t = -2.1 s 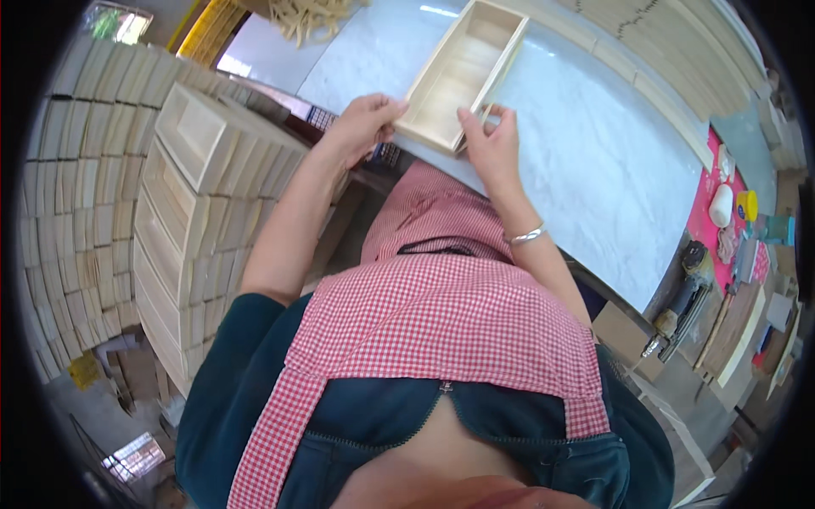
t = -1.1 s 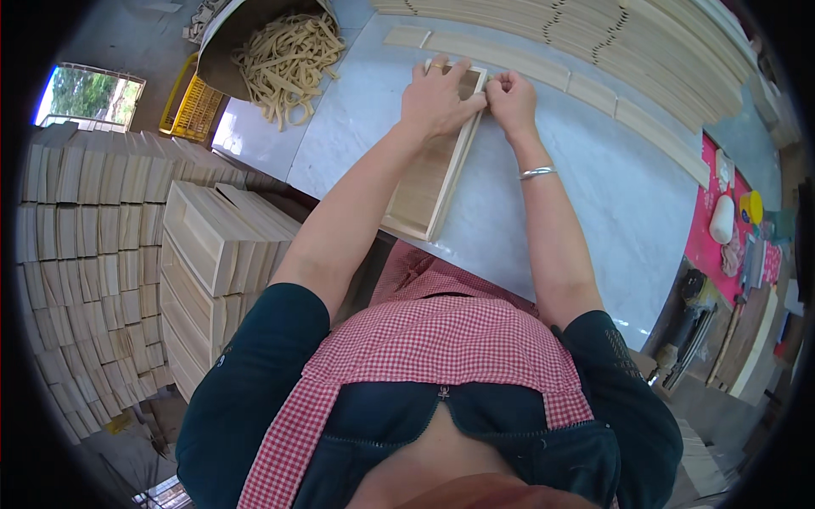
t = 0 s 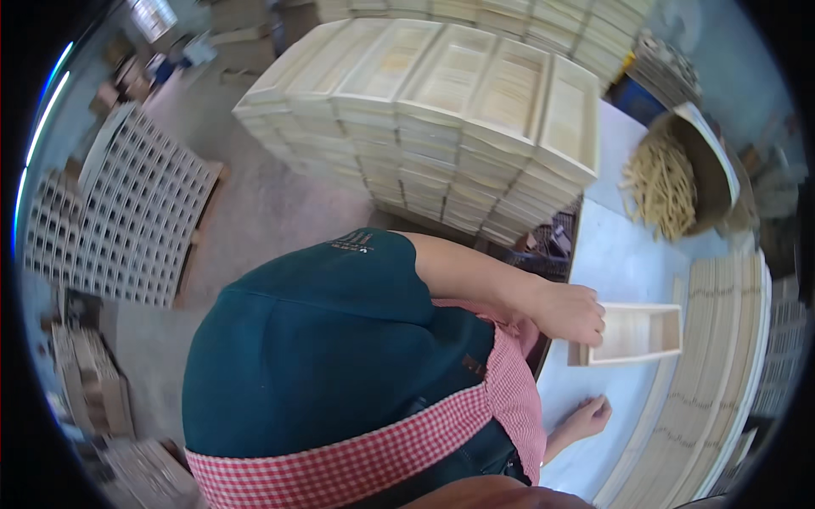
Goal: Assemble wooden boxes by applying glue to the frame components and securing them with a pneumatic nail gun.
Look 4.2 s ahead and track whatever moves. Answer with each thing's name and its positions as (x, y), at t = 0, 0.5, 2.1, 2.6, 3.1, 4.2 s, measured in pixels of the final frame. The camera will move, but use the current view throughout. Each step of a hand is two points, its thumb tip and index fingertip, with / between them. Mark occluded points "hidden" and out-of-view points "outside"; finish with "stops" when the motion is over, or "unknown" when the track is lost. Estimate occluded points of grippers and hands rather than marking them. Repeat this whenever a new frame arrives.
open wooden box with base: (627, 333) (258, 45) (252, 77) (237, 90) (245, 80) (283, 83)
left hand: (575, 333)/(582, 333) (286, 65)/(284, 34) (242, 100)/(245, 87) (268, 107)/(271, 87) stops
right hand: (604, 397)/(597, 397) (607, 396)/(602, 394) (608, 397)/(604, 395) (608, 397)/(604, 395) (607, 396)/(605, 392) (603, 381)/(601, 380)

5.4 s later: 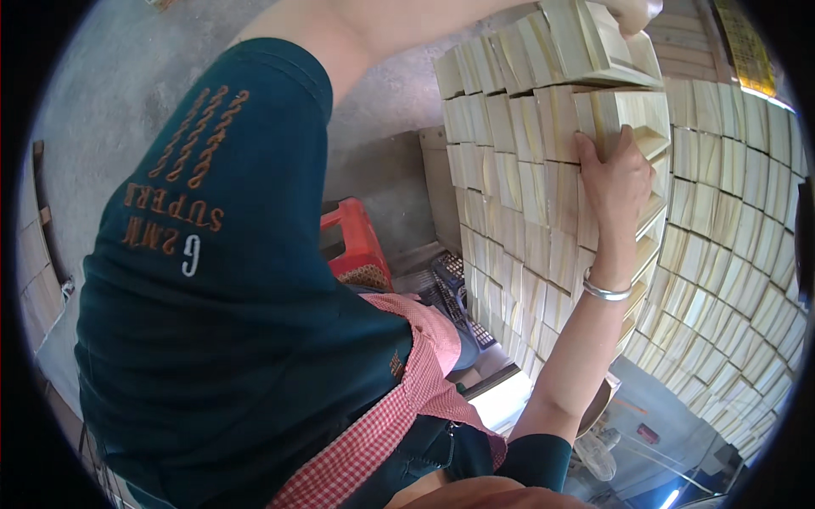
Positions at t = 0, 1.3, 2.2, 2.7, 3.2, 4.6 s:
open wooden box with base: (611, 36) (567, 5) (604, 45) (602, 38) (606, 40) (610, 42)
left hand: (617, 33)/(618, 9) outside (490, 37)/(487, 49) (489, 21)/(488, 33) (510, 42)/(511, 51) outside/(582, 26)
right hand: (588, 143)/(610, 155) (520, 22)/(565, 47) (560, 42)/(594, 76) (556, 42)/(591, 75) (561, 44)/(597, 78) (566, 52)/(589, 72)

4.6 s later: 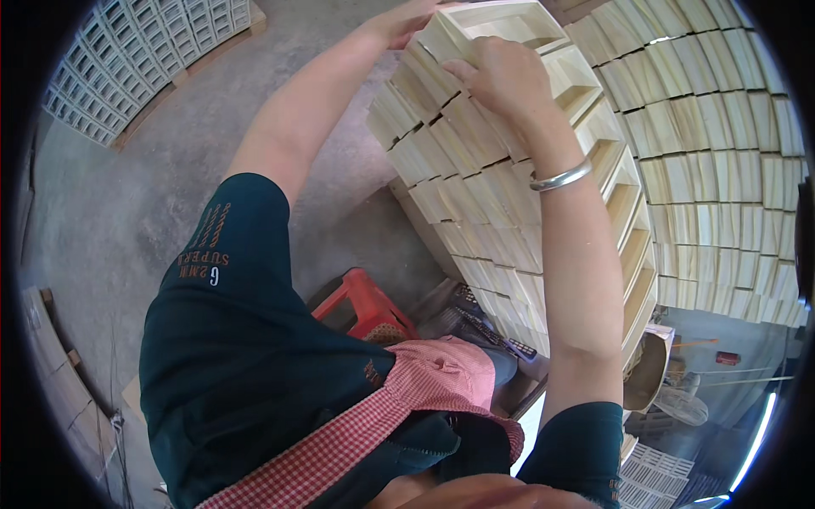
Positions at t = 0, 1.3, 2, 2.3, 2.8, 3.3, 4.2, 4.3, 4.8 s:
open wooden box with base: (484, 28) (507, 34) (597, 150) (597, 150) (597, 150) hidden hidden hidden hidden
grooved wooden strip that folds into a box frame: hidden (561, 462) (561, 462) (561, 462) (504, 482) (515, 485) (498, 475) stops
left hand: outside/(466, 24) outside/(458, 10) (462, 31)/(478, 43) (610, 392)/(623, 384) (521, 443)/(539, 447) (575, 416)/(578, 425) (527, 442)/(524, 439) (525, 445)/(523, 441) (519, 442)/(527, 438)
right hand: (448, 62)/(482, 67) (555, 214)/(591, 194) (572, 302)/(602, 283) (596, 396)/(600, 377) outside outside (478, 476)/(480, 481) (486, 471)/(486, 478) (486, 467)/(483, 473)

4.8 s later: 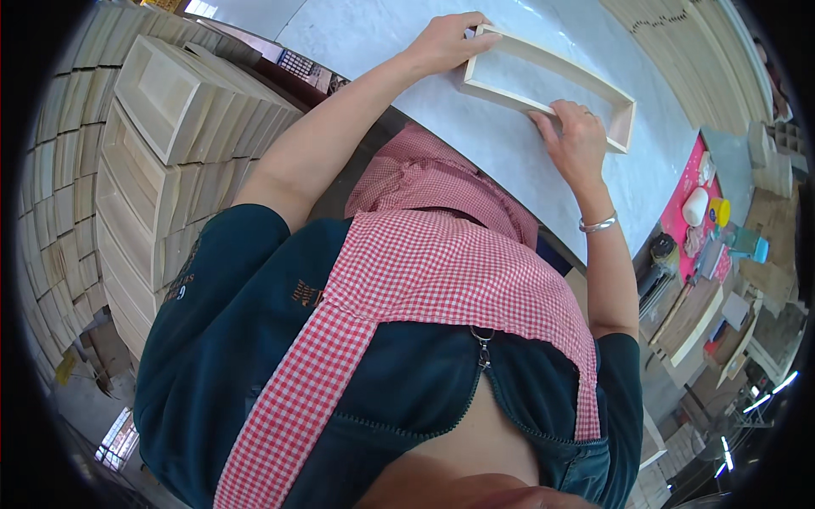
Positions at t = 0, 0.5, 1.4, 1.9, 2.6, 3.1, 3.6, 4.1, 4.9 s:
grooved wooden strip that folds into a box frame: (550, 89) (549, 84) (508, 85) (526, 90) (543, 88) (565, 127) (569, 141) (573, 147) (565, 142)
single tan rubber band: hidden hidden hidden hidden outside (569, 27) (604, 93) (524, 67) (535, 154)
left hand: (486, 51)/(486, 25) (473, 94)/(486, 25) (473, 112)/(482, 45) (473, 113)/(483, 42) (476, 110)/(484, 42) (490, 116)/(518, 59) (489, 125)/(522, 65) (497, 124)/(527, 55) (489, 119)/(522, 60)
right hand: (536, 113)/(552, 115) (500, 110)/(488, 87) outside outside outside (602, 22)/(605, 27) (636, 87)/(637, 89) (536, 71)/(544, 74) (602, 220)/(605, 210)

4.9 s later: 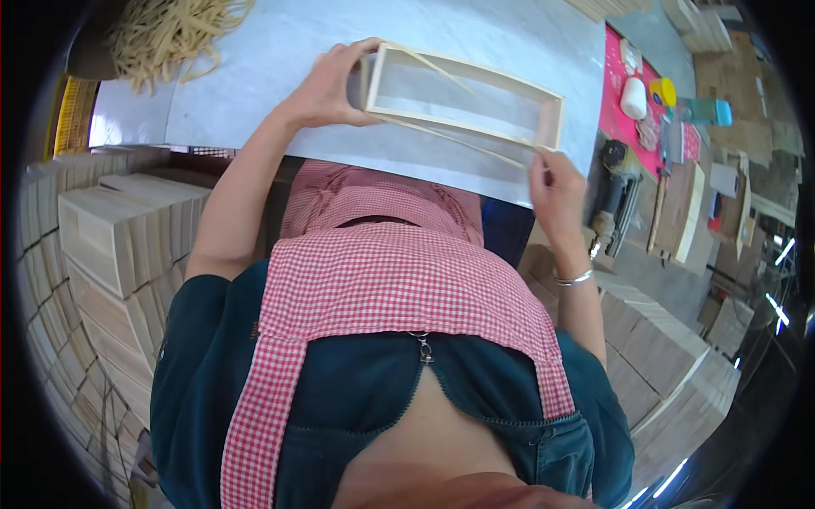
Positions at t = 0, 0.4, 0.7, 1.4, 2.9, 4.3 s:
grooved wooden strip that folds into a box frame: (465, 102) (468, 100) (469, 97) (468, 96) (443, 83) (458, 75)
single tan rubber band: (439, 127) (466, 128) (465, 130) (445, 122) (433, 110) hidden
white glue bottle with red nozzle: (634, 97) (634, 97) (634, 97) (634, 97) (644, 102) (446, 87)
left hand: (376, 117)/(383, 45) (376, 118)/(384, 45) (374, 117)/(384, 45) (382, 95)/(381, 43) (323, 92)/(327, 86) (363, 89)/(357, 71)
right hand: (534, 162)/(533, 151) (563, 155)/(572, 112) (565, 145)/(567, 105) (461, 89)/(483, 57) (611, 97)/(627, 102) (445, 92)/(477, 67)

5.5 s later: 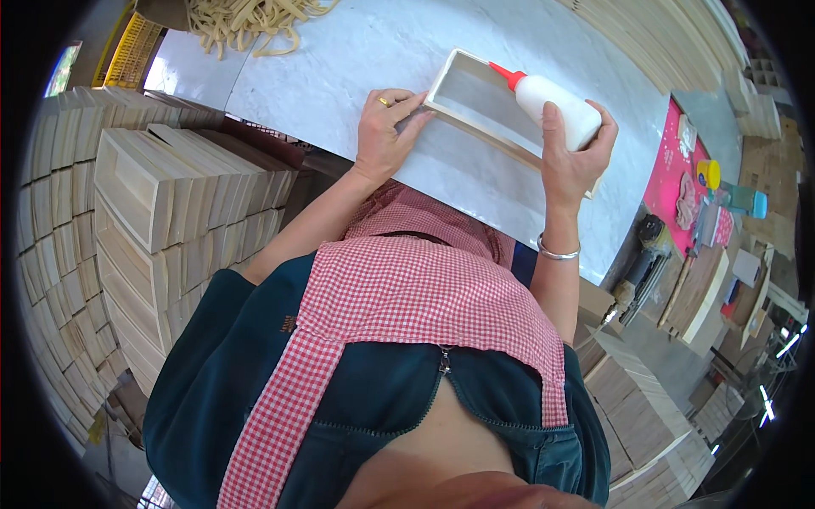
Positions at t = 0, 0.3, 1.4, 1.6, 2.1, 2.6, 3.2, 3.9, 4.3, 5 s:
single tan rubber band: (490, 137) (496, 142) (501, 142) (500, 141) (485, 131) (468, 121) (499, 142) (500, 143) (496, 142) (504, 148)
white glue bottle with red nozzle: (554, 109) (594, 146) (632, 227) (624, 245) (518, 156) (544, 166) (606, 231) (602, 171) (560, 100) (630, 152)
right hand: (545, 107)/(587, 104) (590, 142)/(623, 146) (634, 226)/(656, 234) (627, 245)/(647, 251) (523, 158)/(554, 149) (541, 165)/(576, 160) (611, 229)/(631, 233) (611, 174)/(626, 176) (569, 96)/(592, 101) (642, 150)/(650, 156)

